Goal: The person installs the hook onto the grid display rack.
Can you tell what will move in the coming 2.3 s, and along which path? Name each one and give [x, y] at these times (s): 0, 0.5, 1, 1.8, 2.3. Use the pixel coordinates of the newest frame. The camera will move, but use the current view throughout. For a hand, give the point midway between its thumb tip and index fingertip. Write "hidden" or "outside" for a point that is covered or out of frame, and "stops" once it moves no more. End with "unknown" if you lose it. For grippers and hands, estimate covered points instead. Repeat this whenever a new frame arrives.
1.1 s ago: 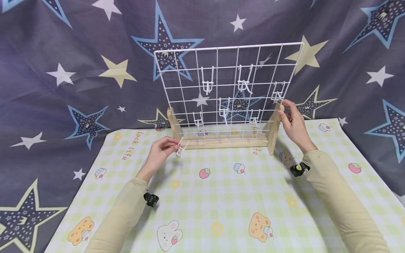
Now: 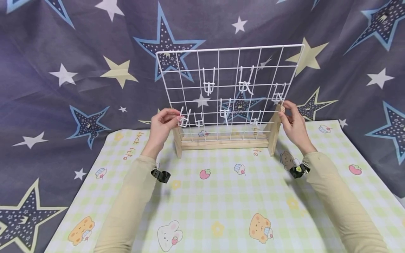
white wire hook: [184, 118] [180, 111] [177, 104] [173, 94] [176, 98]
left hand: [176, 116] [172, 109] [169, 101] [165, 92] [167, 102]

